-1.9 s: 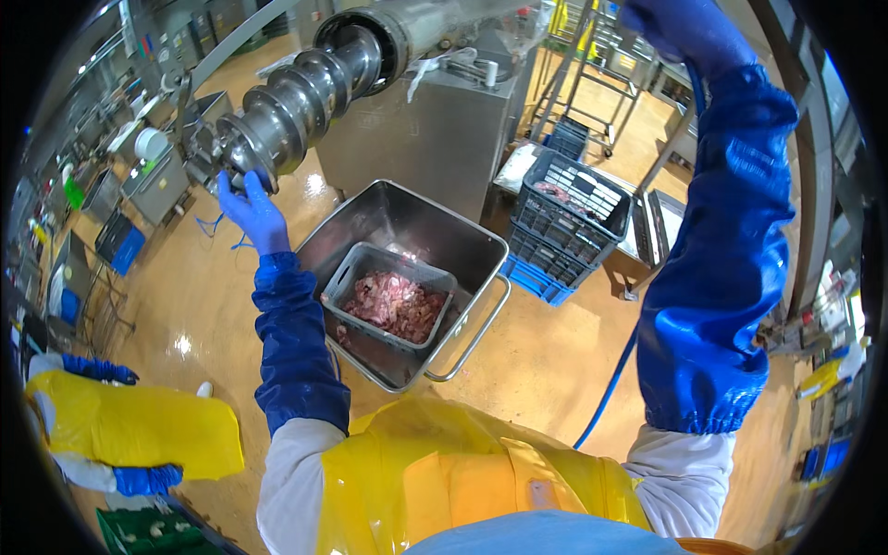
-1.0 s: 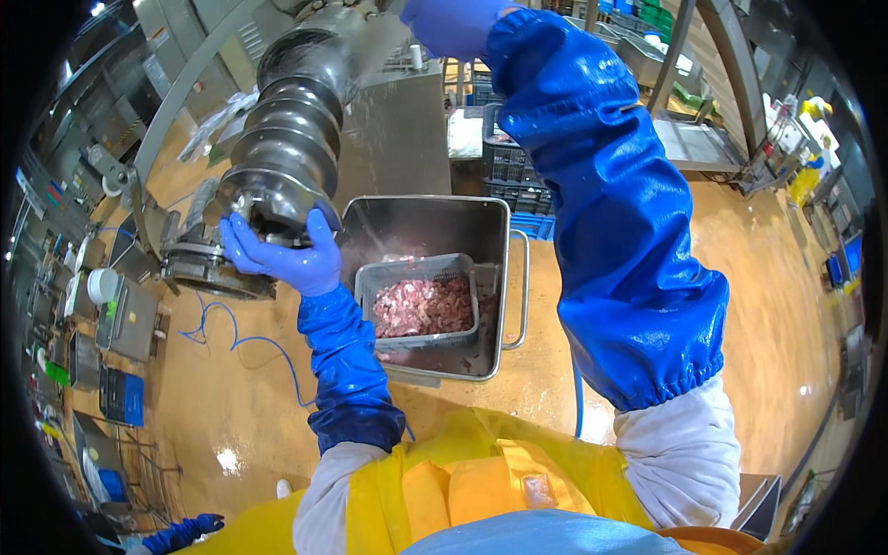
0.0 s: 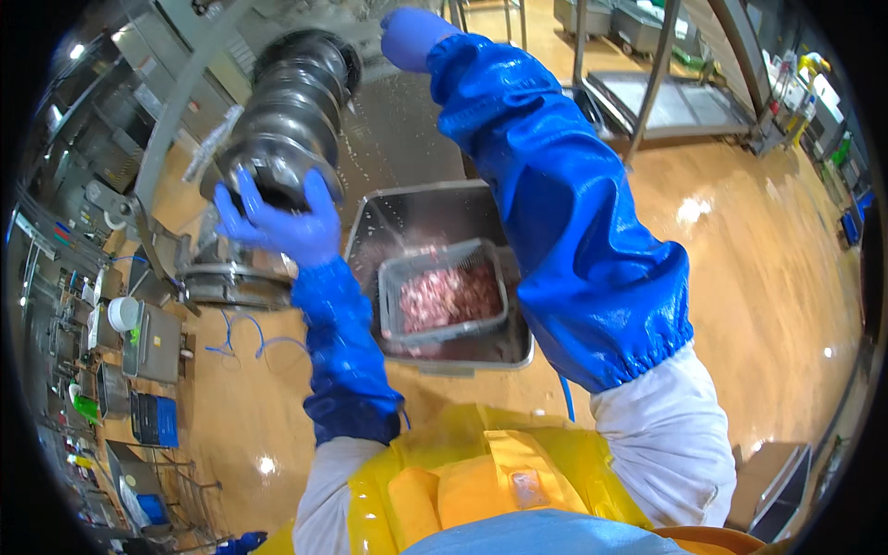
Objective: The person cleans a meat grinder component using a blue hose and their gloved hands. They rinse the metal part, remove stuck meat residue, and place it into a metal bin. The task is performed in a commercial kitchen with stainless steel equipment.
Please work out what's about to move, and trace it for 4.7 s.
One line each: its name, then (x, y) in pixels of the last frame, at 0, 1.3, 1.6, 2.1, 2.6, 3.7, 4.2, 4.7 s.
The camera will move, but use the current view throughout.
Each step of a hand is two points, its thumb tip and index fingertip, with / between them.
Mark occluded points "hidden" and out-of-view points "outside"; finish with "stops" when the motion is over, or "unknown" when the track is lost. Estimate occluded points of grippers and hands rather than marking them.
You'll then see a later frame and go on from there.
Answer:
blue water hose: (566, 393) (689, 321) (696, 286) (738, 269) (703, 232) (712, 55) (728, 49) (733, 36)
left hand: (317, 166)/(240, 170) (316, 262)/(318, 254) (664, 261)/(667, 254) (749, 260)/(750, 267) (715, 215)/(707, 214) (713, 134)/(713, 142) (729, 128)/(730, 136) (731, 112)/(731, 121)
right hand: (383, 44)/(392, 44) (659, 228)/(650, 224) (652, 202)/(643, 199) (749, 245)/(744, 248) (699, 286)/(699, 289) outside outside unknown

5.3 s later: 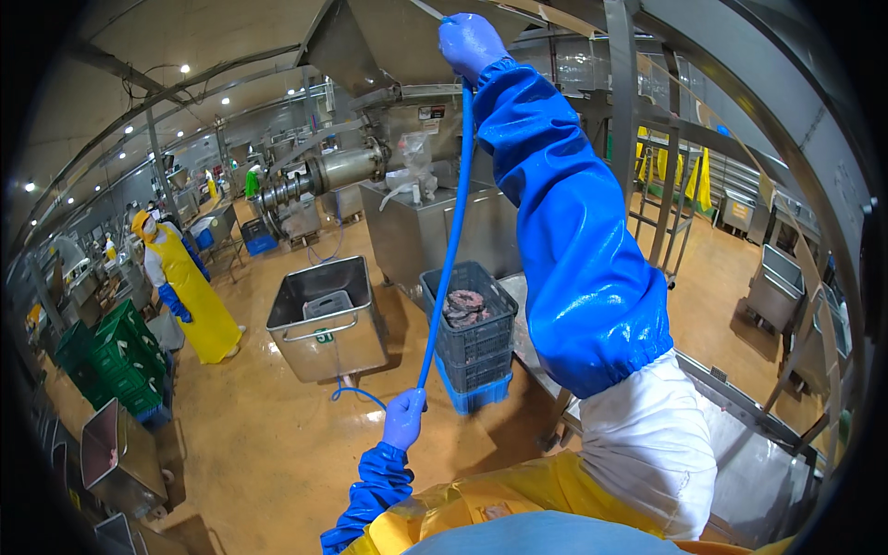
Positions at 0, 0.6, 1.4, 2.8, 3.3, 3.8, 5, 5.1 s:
blue water hose: (454, 246) (480, 245) (496, 253) (519, 258) (515, 257) (516, 262) (474, 265) (482, 275)
left hand: (421, 393)/(421, 410) (431, 384)/(431, 401) (435, 386)/(436, 405) (451, 382)/(448, 397) (450, 381)/(447, 396) (452, 383)/(450, 396) (430, 395)/(432, 411) (436, 406)/(435, 420)
right hand: (440, 37)/(447, 45) (494, 43)/(496, 51) (526, 68)/(522, 73) (569, 82)/(566, 87) (560, 79)/(557, 84) (558, 77)/(554, 85) (474, 90)/(483, 94) (480, 109)/(487, 107)

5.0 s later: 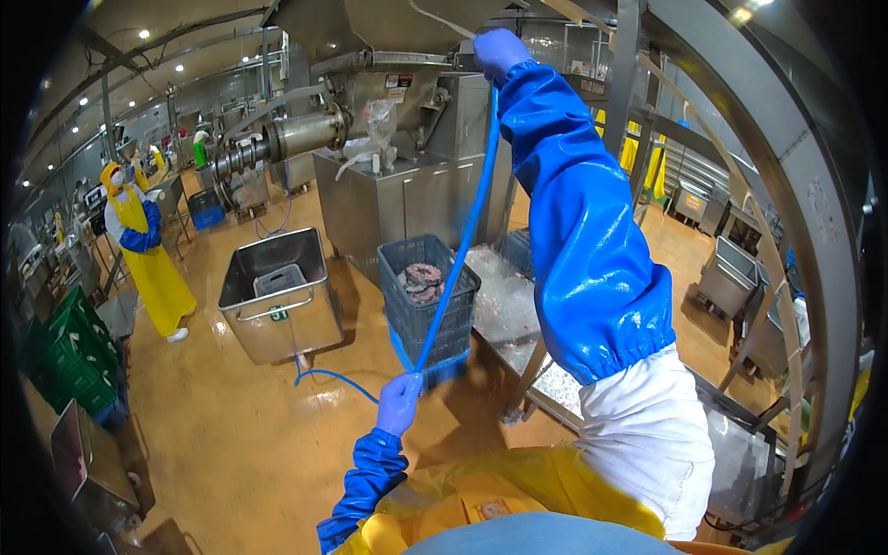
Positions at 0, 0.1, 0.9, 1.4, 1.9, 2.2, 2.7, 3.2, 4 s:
blue water hose: (468, 239) (474, 250) (431, 242) (427, 206) (418, 196) (411, 191) (407, 188) (420, 190) (408, 188)
left hand: (415, 378)/(417, 394) (421, 388)/(420, 403) (388, 376)/(389, 391) (393, 320)/(393, 332) (370, 290)/(371, 302) (361, 284)/(363, 296) (357, 276)/(358, 291) (366, 276)/(366, 291) (369, 280)/(371, 291)
right hand: (478, 58)/(485, 63) (479, 77)/(485, 77) (431, 84)/(436, 82) (429, 73)/(433, 73) unknown

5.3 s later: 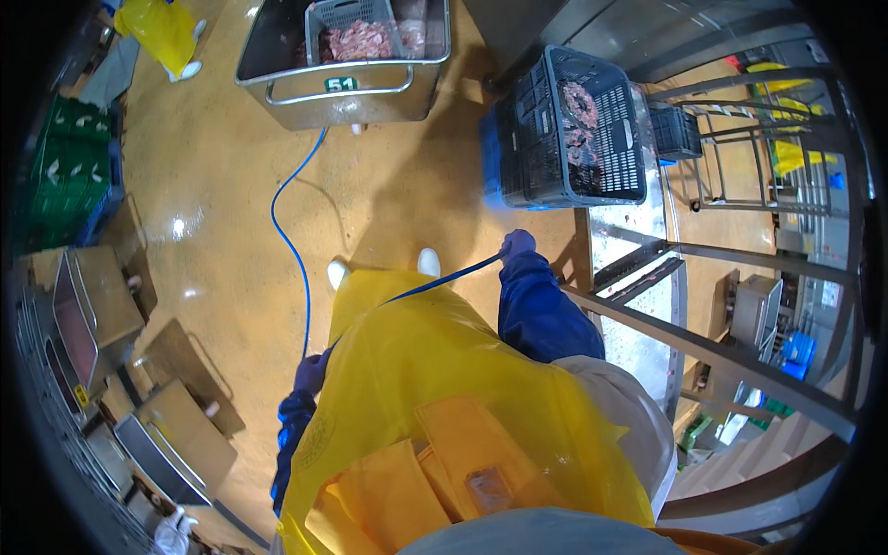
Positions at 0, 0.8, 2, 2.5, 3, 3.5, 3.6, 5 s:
blue water hose: (423, 287) (318, 178) (368, 205) (470, 208) (532, 201) (589, 183) (585, 184) (468, 25)
small round metal grinder part: hidden hidden hidden hidden (565, 153) (556, 167) (553, 167) (402, 7)
left hand: (326, 349)/(327, 360) (216, 206)/(210, 218) (311, 71)/(314, 76) (494, 90)/(496, 95) (565, 142)/(564, 141) (536, 171)/(555, 168) (533, 172)/(550, 168) outside
right hand: (515, 228)/(514, 229) (452, 147)/(448, 150) (513, 220)/(526, 215) (583, 269)/(590, 268) (610, 265)/(610, 268) (615, 184)/(614, 188) (610, 182)/(610, 187) outside

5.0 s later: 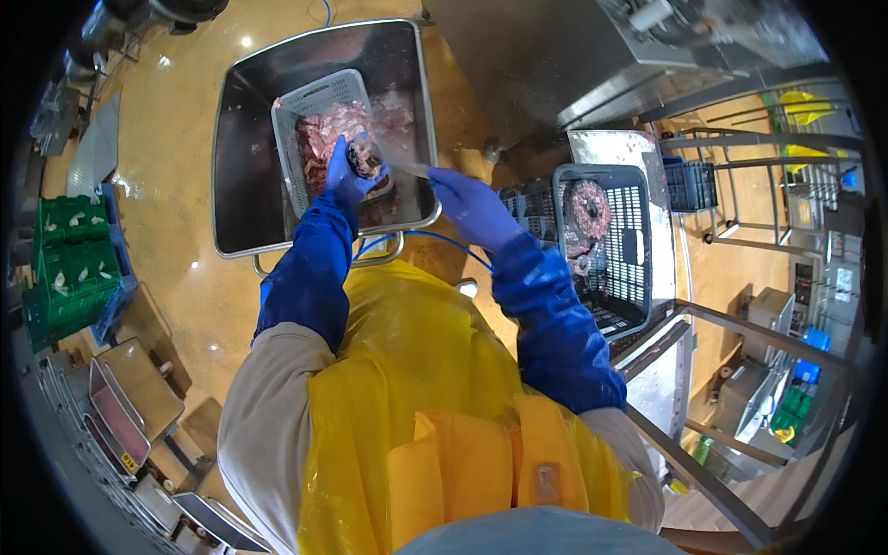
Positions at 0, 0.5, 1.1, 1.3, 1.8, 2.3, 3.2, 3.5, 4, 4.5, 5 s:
blue water hose: (451, 241) (407, 261) (402, 261) (361, 244) (390, 251) (390, 259) (403, 248) (399, 254) (391, 264) (391, 262) (385, 258)
small round metal grinder part: (365, 155) (336, 153) (334, 165) (338, 166) (332, 154) (329, 158) (330, 159) (329, 159) (331, 159) (331, 159) (326, 150)
left hand: (342, 137)/(364, 137) (316, 130)/(339, 130) (328, 151)/(335, 150) (342, 155)/(348, 146) (341, 174)/(321, 127) (338, 176)/(316, 128) (335, 177)/(317, 130) (336, 177)/(318, 130) (338, 177)/(318, 129) (341, 177)/(319, 127) (335, 155)/(326, 132)
right hand: (442, 192)/(437, 171) (340, 154)/(344, 142) (331, 156)/(331, 148) (340, 151)/(342, 143) stops

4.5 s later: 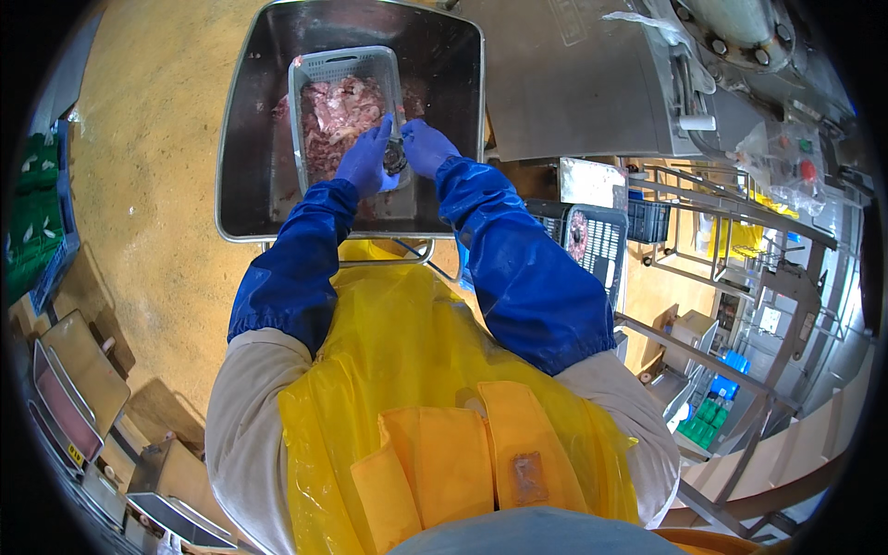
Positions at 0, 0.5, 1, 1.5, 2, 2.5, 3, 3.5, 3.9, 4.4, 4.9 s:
small round metal grinder part: (393, 154) (382, 140) (385, 144) (385, 138) (385, 141) (385, 142) (384, 141) (387, 140) (386, 138) (383, 142) (379, 144)
left hand: (396, 174)/(387, 116) (393, 150)/(381, 118) (376, 131)/(389, 121) (375, 132)/(388, 126) (375, 132)/(391, 128) (374, 131)/(390, 126) (374, 127)/(390, 128) (374, 129)/(389, 128) (375, 127)/(386, 126) (370, 129)/(384, 129) (364, 130)/(384, 130)
right hand: (407, 138)/(408, 132) (417, 140)/(417, 132) (404, 149)/(404, 139) (404, 150)/(402, 141) (400, 153)/(399, 144) (404, 157)/(403, 149) (404, 163)/(405, 153) (399, 162)/(401, 150) (404, 163)/(404, 152) (401, 157)/(401, 148) (403, 164)/(402, 155)

